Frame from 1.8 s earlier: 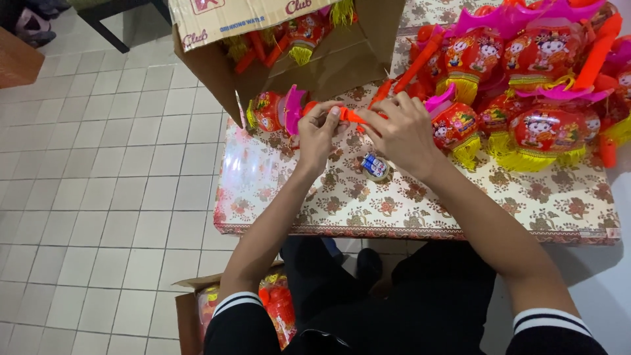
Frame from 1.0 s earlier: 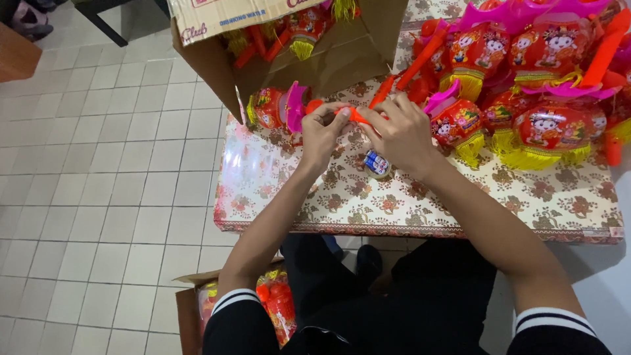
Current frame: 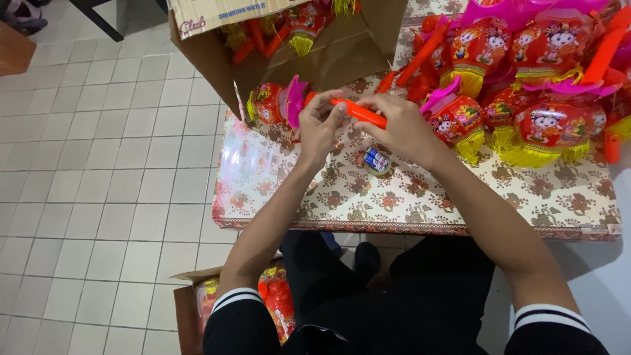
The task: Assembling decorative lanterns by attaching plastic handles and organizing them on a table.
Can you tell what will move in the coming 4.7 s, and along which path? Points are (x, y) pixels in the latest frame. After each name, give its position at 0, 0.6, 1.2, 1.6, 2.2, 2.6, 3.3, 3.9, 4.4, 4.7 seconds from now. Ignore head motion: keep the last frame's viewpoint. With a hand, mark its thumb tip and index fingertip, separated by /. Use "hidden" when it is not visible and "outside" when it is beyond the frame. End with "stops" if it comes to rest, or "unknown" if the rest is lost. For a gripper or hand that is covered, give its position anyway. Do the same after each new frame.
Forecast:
red lantern with pink top and yellow fringe: (274, 104) (274, 104) (274, 104) (274, 104) (274, 104) (318, 99) (342, 103) (339, 102) (335, 97) (329, 94)
orange-red plastic lantern handle: (363, 113) (361, 110) (359, 111) (358, 112) (367, 95) (378, 80) (375, 76) hidden hidden hidden
left hand: (343, 101)/(342, 88) (338, 100)/(337, 88) (339, 101)/(338, 90) (341, 101)/(341, 93) (296, 88)/(302, 81) (329, 119)/(307, 87) (329, 111)/(313, 91) (355, 123)/(337, 92) (342, 112)/(328, 85) (338, 116)/(322, 80)
right hand: (358, 126)/(358, 105) (358, 119)/(363, 97) (370, 106)/(363, 97) (368, 108)/(364, 114) (373, 102)/(371, 99) (383, 100)/(380, 78) (374, 111)/(379, 84) (362, 112)/(368, 110) (351, 134)/(361, 131) (365, 121)/(368, 114)

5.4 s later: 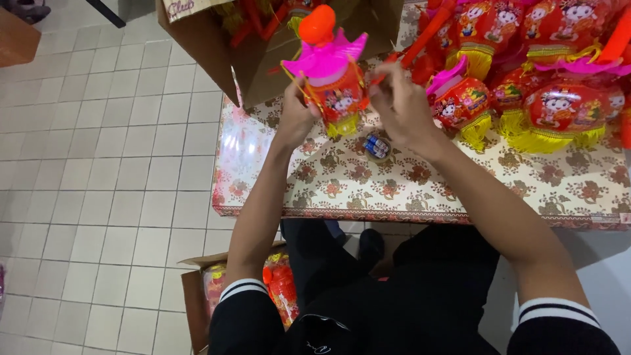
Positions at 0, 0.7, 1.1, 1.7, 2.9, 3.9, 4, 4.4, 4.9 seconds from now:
red lantern with pink top and yellow fringe: (333, 86) (303, 68) (312, 69) (314, 76) (309, 91) (308, 107) (310, 107) (321, 89) (368, 79)
orange-red plastic lantern handle: hidden hidden hidden hidden hidden (371, 81) (371, 80) (370, 76) (403, 61)
left hand: (321, 115)/(332, 71) (291, 97)/(284, 55) (311, 102)/(307, 61) (301, 74)/(306, 57) (261, 81)/(304, 66) (282, 85)/(312, 85) (284, 85)/(313, 87) (302, 64)/(318, 63) (347, 82)/(341, 50)
right hand: (369, 90)/(371, 79) (345, 136)/(341, 132) (348, 116)/(350, 114) (357, 108)/(352, 102) (360, 105)/(352, 103) (383, 84)/(360, 85) (383, 83)/(361, 92) (377, 86)/(369, 76) (389, 90)/(397, 56)

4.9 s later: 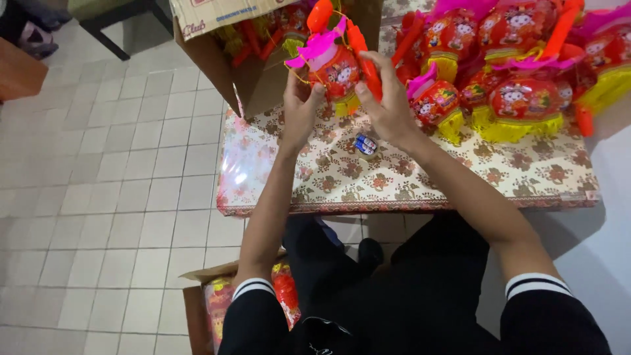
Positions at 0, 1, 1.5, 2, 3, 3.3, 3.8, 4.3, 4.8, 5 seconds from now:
red lantern with pink top and yellow fringe: (332, 70) (540, 32) hidden hidden (597, 18) (597, 18) (597, 18) (597, 18) hidden hidden
red lantern with pink top and yellow fringe: (296, 22) (296, 22) (296, 22) (296, 22) (296, 22) (295, 21) (286, 48) (251, 100) (252, 135) (259, 133)
orange-red plastic lantern handle: hidden hidden hidden hidden hidden hidden hidden (344, 93) (342, 106) (347, 108)
left hand: (321, 82)/(313, 58) (555, 36)/outside unknown

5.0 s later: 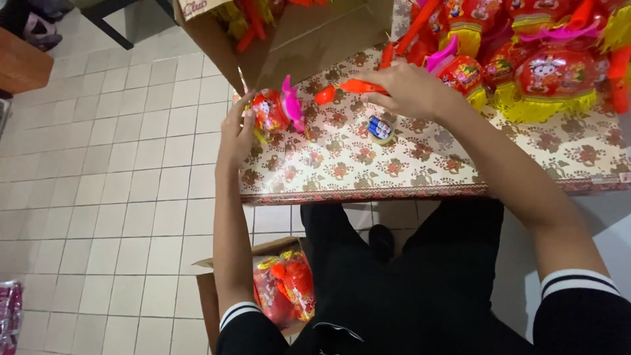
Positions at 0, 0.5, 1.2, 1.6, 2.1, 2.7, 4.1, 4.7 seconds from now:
red lantern with pink top and yellow fringe: (272, 110) (271, 93) stops
orange-red plastic lantern handle: (365, 88) (375, 88) (378, 86) (378, 84) (375, 81) (376, 79) (379, 90) (376, 89)
left hand: (251, 109)/(254, 92) (369, 97)/(366, 73) (374, 96)/(368, 81) (371, 89)/(370, 76) (369, 87)/(365, 75) (369, 86)/(360, 73) (368, 84)/(356, 95) (365, 79)/(348, 99)
right hand: (362, 99)/(350, 75) (371, 92)/(370, 85) (380, 93)/(384, 82) (378, 92)/(378, 70) (379, 86)/(378, 68) (382, 84)/(383, 69) (379, 94)/(375, 83) (377, 94)/(372, 79)

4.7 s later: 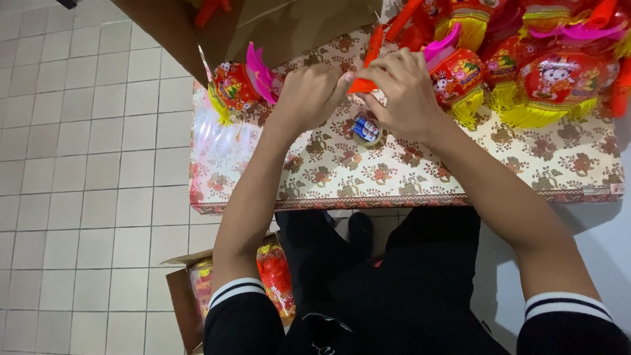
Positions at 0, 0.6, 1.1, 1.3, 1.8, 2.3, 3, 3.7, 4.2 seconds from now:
orange-red plastic lantern handle: (362, 86) (370, 79) (337, 52) (328, 49) (342, 63) (350, 72) (355, 76) (368, 78) (386, 55)
blue and white battery: (368, 126) (368, 126) (368, 126) (368, 126) (368, 114) (387, 65) hidden hidden hidden
blue and white battery: (365, 132) (365, 132) (365, 132) (365, 132) (368, 129) (392, 86) (396, 77) (382, 70) (385, 50)
left hand: (349, 74)/(329, 96) (364, 96)/(363, 60) (348, 65)/(346, 33) (330, 61)/(336, 47) (348, 64)/(348, 51) (348, 80)/(351, 66) (358, 82)/(363, 67) (370, 100)/(357, 75) (342, 94)/(348, 80)
right hand: (362, 91)/(357, 74) (358, 87)/(373, 69) (360, 99)/(362, 83) (345, 138)/(342, 115) (354, 126)/(353, 116) (392, 57)/(391, 52) (384, 65)/(406, 55) (372, 77)/(370, 64) (389, 63)/(374, 50)

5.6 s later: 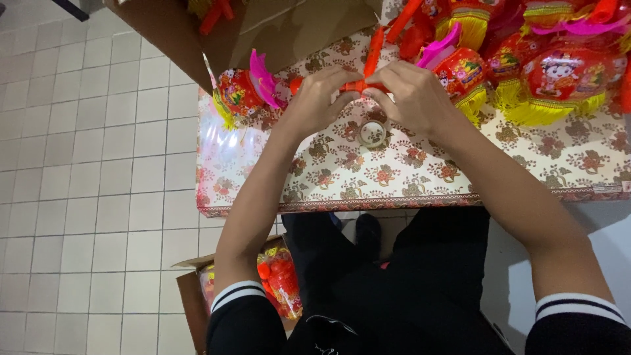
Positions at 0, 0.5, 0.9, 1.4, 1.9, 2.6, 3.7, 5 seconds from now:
red lantern with pink top and yellow fringe: (242, 91) (242, 91) (242, 91) (242, 91) (242, 91) (242, 91) (242, 91) (317, 64)
orange-red plastic lantern handle: (367, 88) (371, 89) (366, 83) (369, 83) (376, 68) (371, 65) (361, 80) (389, 42)
left hand: (358, 93)/(362, 81) (358, 92)/(360, 83) (356, 91)/(354, 76) (356, 92)/(356, 74) (350, 84)/(348, 62) (342, 77)/(342, 56) (351, 82)/(354, 67) (298, 43)/(311, 42)
right hand: (365, 92)/(373, 83) (362, 98)/(370, 86) (377, 77)/(367, 62) (379, 72)/(376, 67) (391, 51)/(395, 48) (380, 64)/(384, 57) (366, 83)/(372, 93) (393, 50)/(376, 41)

